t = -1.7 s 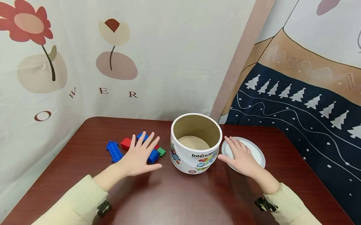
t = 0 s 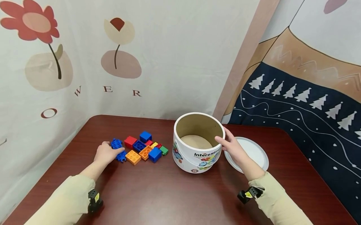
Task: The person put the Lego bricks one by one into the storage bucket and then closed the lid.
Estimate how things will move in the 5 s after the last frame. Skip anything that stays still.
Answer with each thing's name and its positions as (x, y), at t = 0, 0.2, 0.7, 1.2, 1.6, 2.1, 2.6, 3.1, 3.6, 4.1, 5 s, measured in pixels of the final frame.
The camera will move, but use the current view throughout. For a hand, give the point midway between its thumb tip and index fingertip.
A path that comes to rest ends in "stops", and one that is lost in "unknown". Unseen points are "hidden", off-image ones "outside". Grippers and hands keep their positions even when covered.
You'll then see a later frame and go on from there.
long blue Lego plate: (118, 150) (118, 150) (114, 150) (114, 144) (114, 140) (117, 131) (128, 123) (142, 119) (161, 116) (176, 117) (202, 125)
left hand: (109, 147) (108, 147) (105, 148) (105, 148) (106, 144) (110, 134) (121, 125) (135, 121) (154, 118) (170, 118) (195, 126)

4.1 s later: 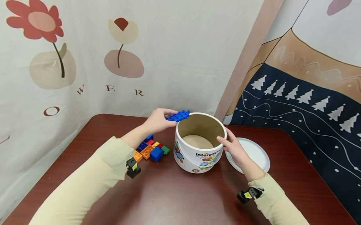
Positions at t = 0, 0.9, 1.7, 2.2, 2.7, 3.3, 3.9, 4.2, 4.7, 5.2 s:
long blue Lego plate: (178, 117) (203, 125) hidden hidden hidden hidden hidden hidden hidden hidden
large red Lego brick: (132, 141) (132, 141) (132, 141) (132, 141) (132, 139) (130, 140) (129, 132) (131, 130) (146, 120) (162, 117)
left hand: (172, 118) (197, 126) (159, 117) (133, 128) (128, 137) (125, 137) (124, 130) (127, 126) (142, 117) (158, 113)

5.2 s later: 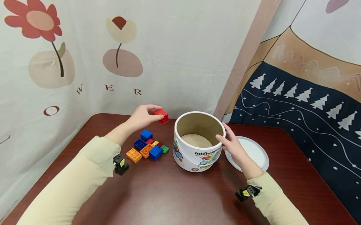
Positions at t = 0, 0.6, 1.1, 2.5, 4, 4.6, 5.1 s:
large red Lego brick: (161, 116) (185, 117) (195, 125) hidden hidden hidden hidden
orange Lego brick: (134, 155) (134, 155) (134, 155) (134, 155) (133, 152) (135, 137) (146, 125)
left hand: (157, 112) (181, 113) (192, 121) (130, 141) (129, 153) (131, 137) (142, 125)

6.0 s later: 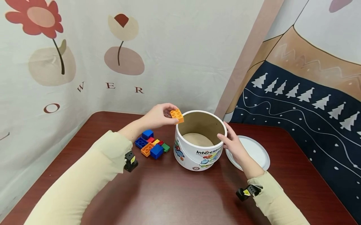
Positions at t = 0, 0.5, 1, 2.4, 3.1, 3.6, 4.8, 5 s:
orange Lego brick: (177, 116) (194, 119) (202, 127) (196, 140) stops
dark blue rectangular Lego brick: (141, 143) (141, 143) (141, 143) (141, 143) (141, 141) (139, 143) (138, 126) (143, 122)
left hand: (173, 116) (190, 119) (198, 126) (142, 131) (140, 140) (137, 143) (135, 127) (140, 123)

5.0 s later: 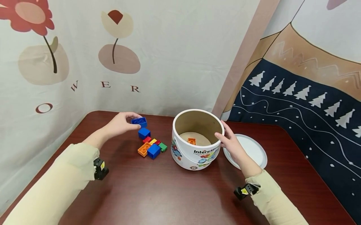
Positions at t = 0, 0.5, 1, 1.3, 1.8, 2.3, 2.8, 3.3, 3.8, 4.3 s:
dark blue rectangular Lego brick: (139, 122) (155, 115) (172, 112) (182, 114) (195, 119) hidden hidden hidden hidden hidden
left hand: (136, 123) (151, 115) (168, 112) (179, 114) (191, 118) (183, 114) (152, 117) (140, 125) (138, 132) (134, 128)

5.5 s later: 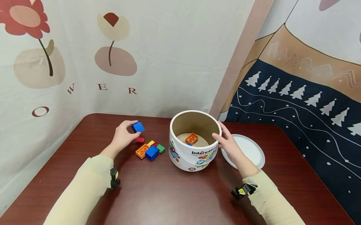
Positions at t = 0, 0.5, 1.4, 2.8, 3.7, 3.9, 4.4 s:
blue square Lego brick: (138, 128) (140, 125) (151, 112) (187, 119) (187, 141) stops
left hand: (132, 127) (135, 125) (146, 111) (182, 118) (141, 121) (135, 125) (132, 133)

